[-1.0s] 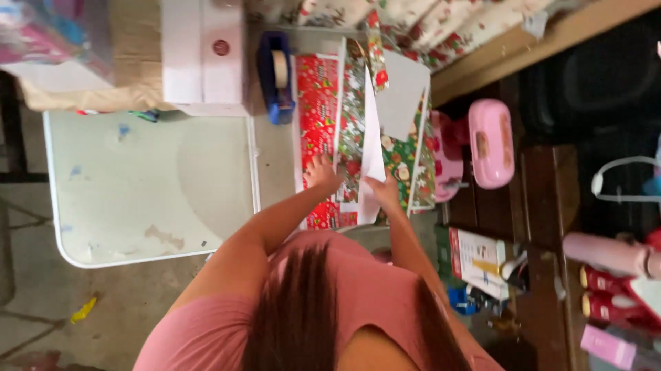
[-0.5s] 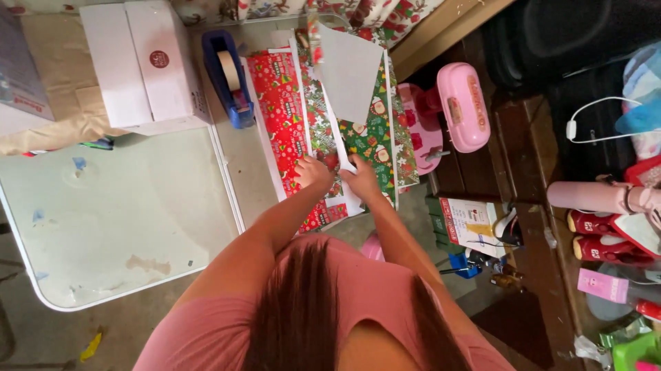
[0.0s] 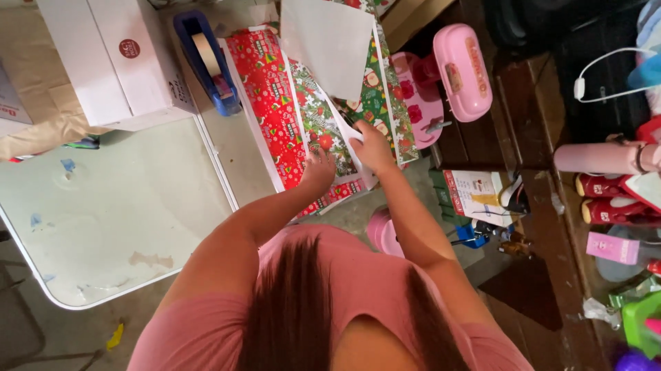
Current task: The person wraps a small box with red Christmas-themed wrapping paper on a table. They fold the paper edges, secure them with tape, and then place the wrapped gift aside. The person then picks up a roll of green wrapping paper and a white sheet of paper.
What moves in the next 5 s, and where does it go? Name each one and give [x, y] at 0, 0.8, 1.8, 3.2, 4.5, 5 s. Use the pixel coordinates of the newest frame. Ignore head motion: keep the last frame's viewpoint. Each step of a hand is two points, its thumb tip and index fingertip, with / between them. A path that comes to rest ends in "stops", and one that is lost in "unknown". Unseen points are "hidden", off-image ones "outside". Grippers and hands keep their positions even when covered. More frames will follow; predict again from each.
red and white floral wrapping paper: [318, 122] [290, 118] [280, 167] [185, 202] [190, 195] [195, 197]
green Santa wrapping paper: [359, 101] [337, 99] [323, 74] [323, 128] [332, 113] [332, 113]
narrow white paper strip: hidden hidden hidden [143, 175] [143, 175] [115, 193]
left hand: [328, 166]/[332, 152] [321, 161]/[320, 158] [228, 160]/[237, 165] [71, 310]/[89, 300] [123, 276]/[82, 275] [126, 277]/[84, 274]
right hand: [349, 140]/[351, 129] [344, 156]/[344, 147] [372, 123]/[376, 117] [324, 202]/[326, 196] [156, 203]/[156, 201] [161, 182]/[160, 181]

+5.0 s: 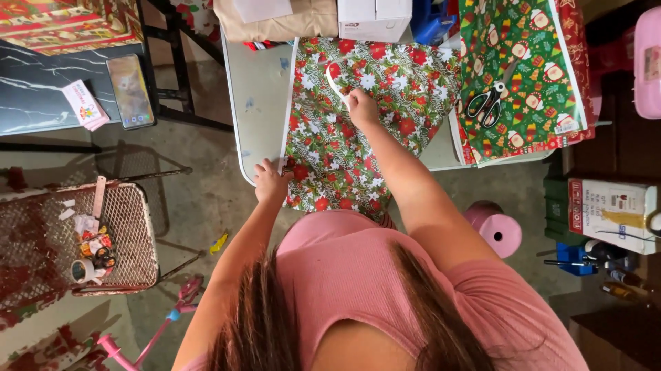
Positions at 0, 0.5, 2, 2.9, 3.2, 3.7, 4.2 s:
red and white floral wrapping paper: [362, 124] [360, 124] [385, 147] [368, 143] [368, 137] stops
narrow white paper strip: [337, 88] [487, 173] hidden hidden hidden hidden hidden
white box with round red sticker: [374, 18] [374, 18] [374, 18] [374, 18] [374, 18] outside outside
left hand: [295, 175]/[266, 162] [296, 190]/[277, 176] [472, 173]/[468, 152] [282, 182]/[253, 176] [328, 126]/[308, 109] [343, 10]/[340, 26] outside/[354, 14]
right hand: [349, 98]/[348, 97] [523, 183]/[545, 183] [472, 129]/[480, 129] [477, 133]/[485, 133] [454, 81]/[471, 68] outside outside

